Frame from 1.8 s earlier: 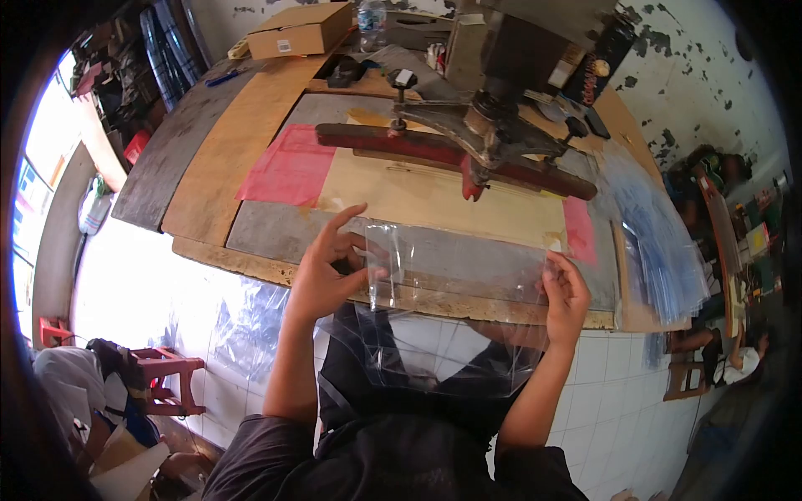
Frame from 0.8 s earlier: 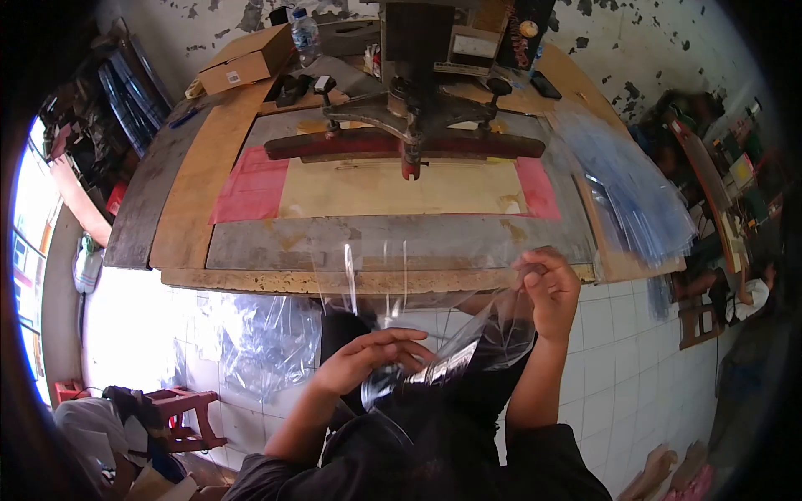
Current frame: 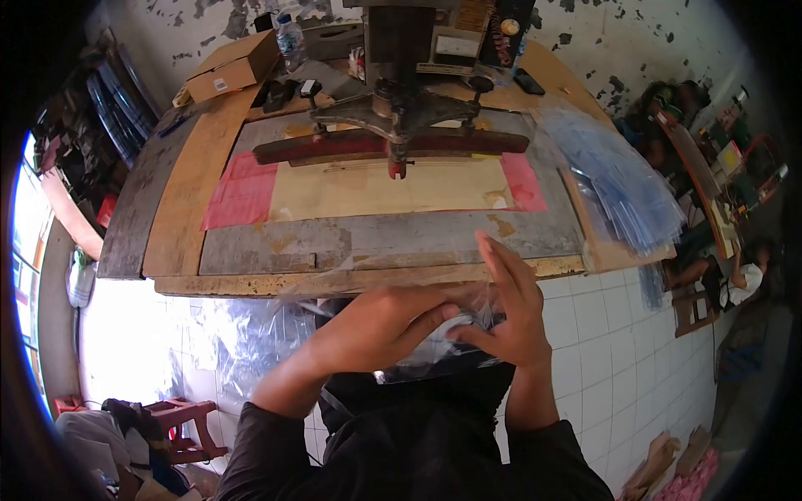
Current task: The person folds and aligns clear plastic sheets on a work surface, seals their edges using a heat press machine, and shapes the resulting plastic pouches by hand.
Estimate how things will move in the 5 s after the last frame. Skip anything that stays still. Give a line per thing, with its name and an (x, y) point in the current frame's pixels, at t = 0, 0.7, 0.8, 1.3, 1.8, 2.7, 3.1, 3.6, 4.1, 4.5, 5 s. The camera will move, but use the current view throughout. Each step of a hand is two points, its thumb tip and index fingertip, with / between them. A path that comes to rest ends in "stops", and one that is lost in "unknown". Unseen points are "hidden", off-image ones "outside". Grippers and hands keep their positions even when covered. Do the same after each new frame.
clear plastic pouch: (426, 319) (411, 309) (413, 309) (420, 309) (429, 314) (434, 325) (440, 320) (429, 292) (415, 283) stops
left hand: (452, 319)/(471, 289) (455, 336)/(485, 293) (451, 330)/(482, 293) (447, 317)/(451, 304) (441, 299)/(444, 291) (437, 299)/(451, 275) (377, 309)/(367, 295) (359, 241)/(366, 230) (341, 233)/(339, 210) (340, 241)/(341, 214) (329, 233)/(336, 216)
right hand: (458, 305)/(486, 243) (452, 315)/(469, 255) (451, 317)/(469, 255) (451, 316)/(470, 261) (453, 305)/(462, 270) (462, 295)/(463, 278) (493, 266)/(496, 260) (501, 218)/(504, 219) (502, 219)/(494, 226) (506, 216)/(501, 226) (508, 217)/(503, 226)

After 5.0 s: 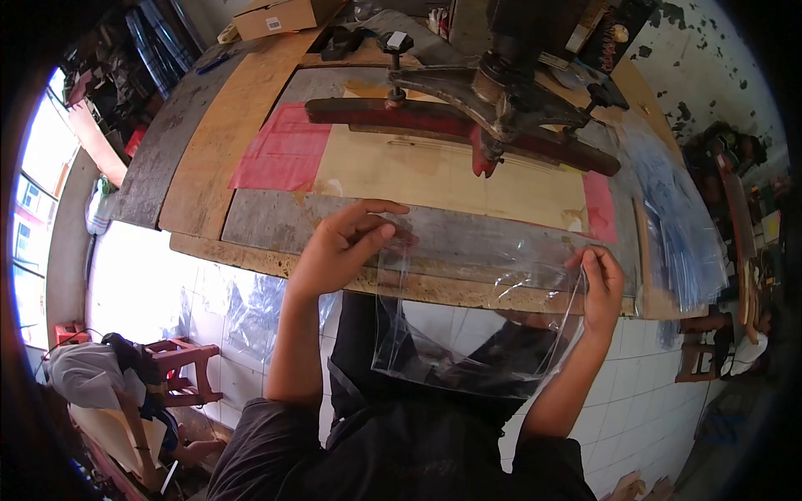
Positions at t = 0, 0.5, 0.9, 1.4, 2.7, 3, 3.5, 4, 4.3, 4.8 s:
clear plastic pouch: (476, 311) (479, 316) (474, 319) (480, 310) (447, 318) (445, 321) (450, 322) (448, 319) (455, 307) (475, 305)
left hand: (391, 230)/(402, 208) (396, 240)/(402, 213) (397, 249)/(399, 220) (398, 248)/(397, 224) (400, 252)/(398, 223) (395, 242)/(399, 218) (398, 239)/(401, 232) (397, 238)/(399, 232) (390, 230)/(390, 227) (387, 223)/(388, 220)
right hand: (588, 251)/(578, 256) (587, 254)/(583, 242) (579, 259)/(577, 239) (579, 267)/(584, 241) (458, 256)/(468, 254) (465, 250)/(467, 249) (467, 250)/(466, 246) (468, 252)/(467, 246) (511, 279)/(515, 241) (572, 298)/(579, 267)

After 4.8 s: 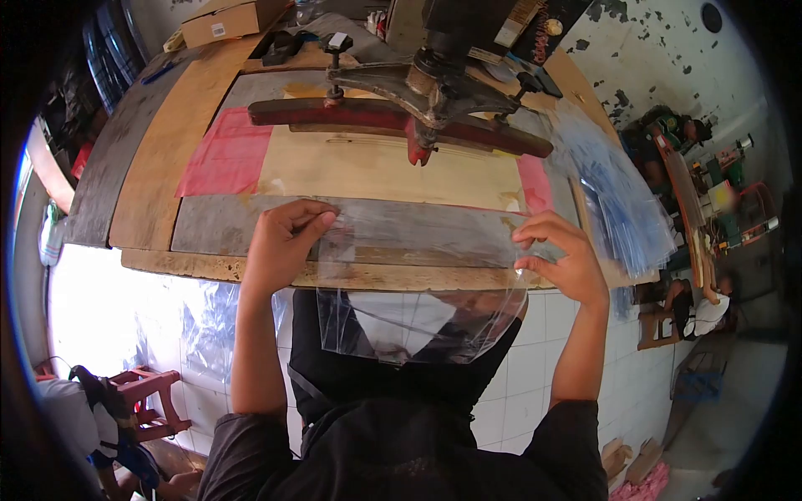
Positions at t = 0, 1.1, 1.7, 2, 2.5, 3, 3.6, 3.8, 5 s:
clear plastic pouch: (422, 286) (429, 288) (428, 286) (431, 285) (431, 282) (432, 290) (432, 289) (435, 278) (416, 248)
left hand: (330, 215)/(331, 214) (330, 213)/(331, 212) (331, 215)/(331, 212) (331, 213)/(330, 212) (331, 214)/(331, 213) (331, 220)/(330, 217) (328, 280)/(331, 279) (331, 279)/(331, 278) (330, 162)/(327, 156)
right hand: (516, 269)/(519, 239) (523, 242)/(532, 241) (521, 241)/(533, 238) (525, 241)/(535, 231) (531, 251)/(529, 230) (530, 249)/(532, 241) (523, 282)/(523, 278) (521, 278)/(518, 273) (486, 173)/(491, 172)

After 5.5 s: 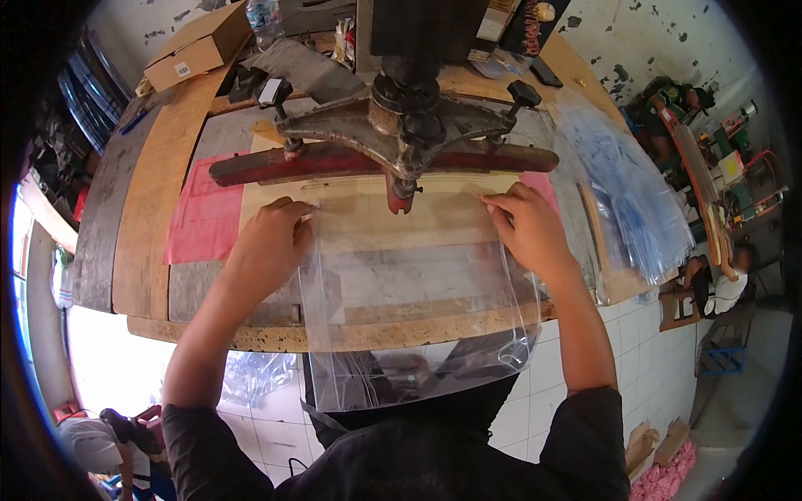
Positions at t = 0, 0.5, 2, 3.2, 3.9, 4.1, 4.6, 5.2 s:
clear plastic pouch: (414, 298) (412, 290) (403, 276) (415, 288) (424, 283) stops
left hand: (306, 222)/(307, 212) (301, 212)/(306, 202) (308, 208)/(305, 202) (305, 216)/(305, 204) (245, 271)/(241, 276) stops
right hand: (498, 209)/(489, 198) (500, 201)/(484, 188) (498, 196)/(482, 180) (508, 212)/(496, 197) (554, 257)/(547, 247) (558, 259)/(550, 254) stops

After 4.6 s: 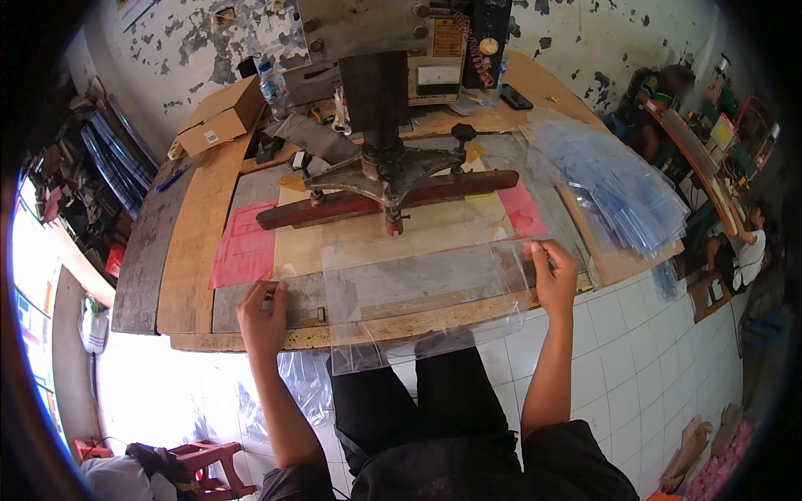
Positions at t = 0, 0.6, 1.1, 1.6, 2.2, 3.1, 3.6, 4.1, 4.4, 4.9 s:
right hand: (534, 244)/(530, 247) (531, 245)/(528, 247) (531, 244)/(527, 246) (532, 245)/(527, 247) (530, 245)/(528, 247) (531, 245)/(527, 247) (531, 245)/(529, 247) (518, 252)/(518, 245) (515, 244)/(514, 238) (511, 244)/(511, 239)

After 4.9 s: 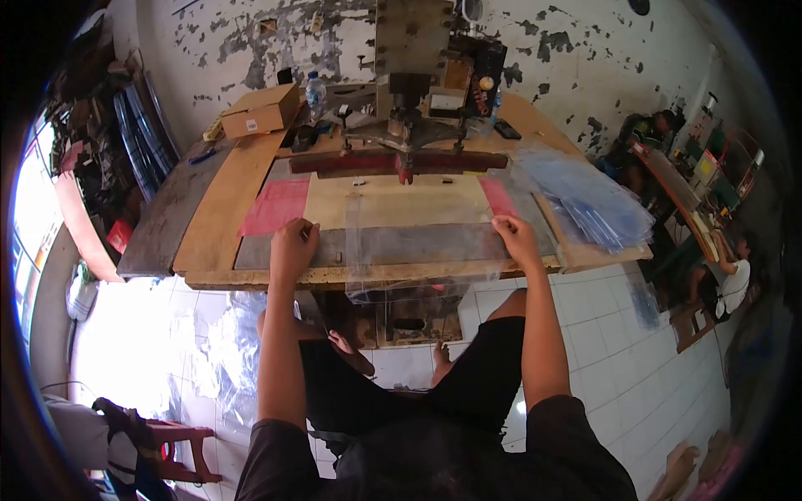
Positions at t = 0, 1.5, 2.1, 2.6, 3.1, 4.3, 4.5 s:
clear plastic pouch: (422, 242) (418, 247) (413, 254) (403, 248) (408, 254) (406, 264) (406, 266)
left hand: (316, 226)/(310, 231) (319, 228)/(314, 231) (348, 246)/(336, 228) (338, 225)/(333, 219) (335, 233)/(332, 217) (341, 237)/(347, 244) (337, 236)/(345, 242)
right hand: (493, 220)/(493, 221) (479, 213)/(481, 216) (500, 231)/(497, 223) (476, 228)/(479, 215) (476, 225)/(486, 197) (481, 243)/(474, 229) (480, 243)/(476, 230)

